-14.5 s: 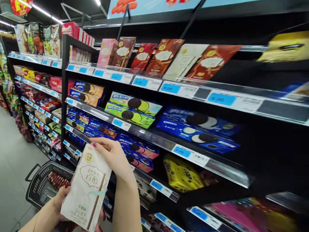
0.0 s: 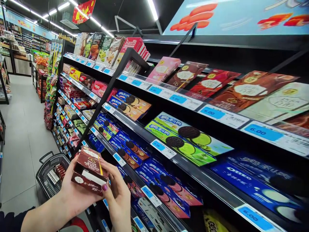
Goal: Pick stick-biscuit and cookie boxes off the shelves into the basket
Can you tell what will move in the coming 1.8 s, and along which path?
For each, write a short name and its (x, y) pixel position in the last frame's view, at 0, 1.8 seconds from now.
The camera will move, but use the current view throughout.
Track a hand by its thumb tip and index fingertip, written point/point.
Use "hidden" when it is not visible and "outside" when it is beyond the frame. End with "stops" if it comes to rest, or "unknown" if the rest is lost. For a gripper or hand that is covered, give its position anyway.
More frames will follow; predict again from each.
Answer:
dark brown Pejoy biscuit stick box: (88, 179) (127, 203)
dark brown Pejoy biscuit stick box: (91, 163) (93, 181)
left hand: (81, 157)/(96, 160) (98, 191)/(104, 169)
right hand: (102, 182)/(99, 165) (147, 220)/(118, 178)

